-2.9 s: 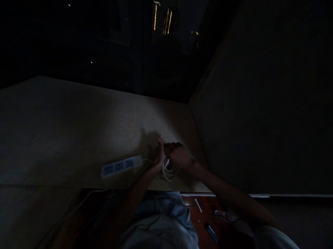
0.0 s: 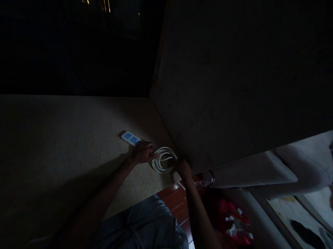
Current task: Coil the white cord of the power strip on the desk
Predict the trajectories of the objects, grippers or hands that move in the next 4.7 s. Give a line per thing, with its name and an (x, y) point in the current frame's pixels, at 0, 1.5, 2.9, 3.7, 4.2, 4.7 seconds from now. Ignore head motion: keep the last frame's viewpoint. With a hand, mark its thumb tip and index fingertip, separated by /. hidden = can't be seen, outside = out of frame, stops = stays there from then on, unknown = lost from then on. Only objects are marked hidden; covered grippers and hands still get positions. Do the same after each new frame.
white power strip with cord: (134, 140) (157, 132) (159, 141) (157, 147) (154, 151) (150, 167)
left hand: (158, 155)/(154, 155) (161, 140)/(159, 134) unknown

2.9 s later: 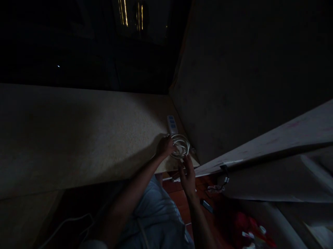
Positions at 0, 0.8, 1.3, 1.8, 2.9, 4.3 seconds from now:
white power strip with cord: (172, 126) (170, 129) (167, 133) (162, 143) (179, 178) (166, 138)
right hand: (180, 166)/(184, 155) (183, 162)/(184, 156) (171, 140)/(164, 132) (165, 138)/(163, 134) (174, 175)/(165, 158) (161, 151)/(154, 148)

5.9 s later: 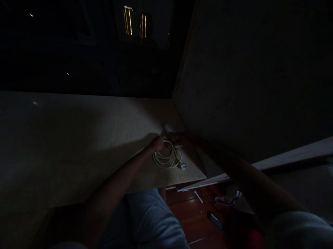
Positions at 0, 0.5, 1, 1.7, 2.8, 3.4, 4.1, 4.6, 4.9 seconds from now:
white power strip with cord: (172, 135) (180, 135) (180, 133) (186, 136) stops
left hand: (170, 147)/(168, 143) (178, 143)/(176, 144) (180, 148)/(181, 145) (176, 168)/(174, 162) (169, 158)/(171, 149) (122, 167)/(126, 164) (117, 168)/(121, 164) stops

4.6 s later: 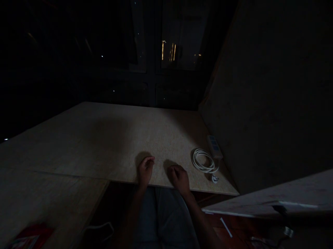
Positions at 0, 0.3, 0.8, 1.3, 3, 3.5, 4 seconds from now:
white power strip with cord: (214, 147) (214, 147) (214, 147) (214, 147) hidden (161, 142) (157, 142)
left hand: (152, 160)/(154, 159) (152, 160)/(153, 159) (152, 160)/(152, 158) (152, 160)/(152, 158) (152, 159)/(154, 158) (156, 163)/(155, 154) (149, 167)/(150, 158)

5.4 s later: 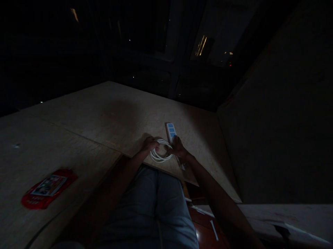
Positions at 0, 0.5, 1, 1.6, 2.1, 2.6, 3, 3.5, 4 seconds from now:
left hand: (159, 146)/(159, 143) (160, 144)/(157, 139) (154, 139)/(154, 139) (150, 142)/(151, 136) unknown

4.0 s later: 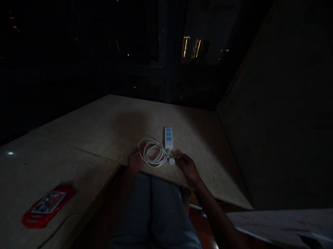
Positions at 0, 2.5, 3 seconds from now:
white power strip with cord: (169, 138) (189, 135) (188, 137)
left hand: (140, 150)/(139, 147) (73, 133)/(70, 130) (99, 146)/(99, 143)
right hand: (178, 157)/(176, 157) (204, 145)/(205, 143) (197, 148)/(199, 145)

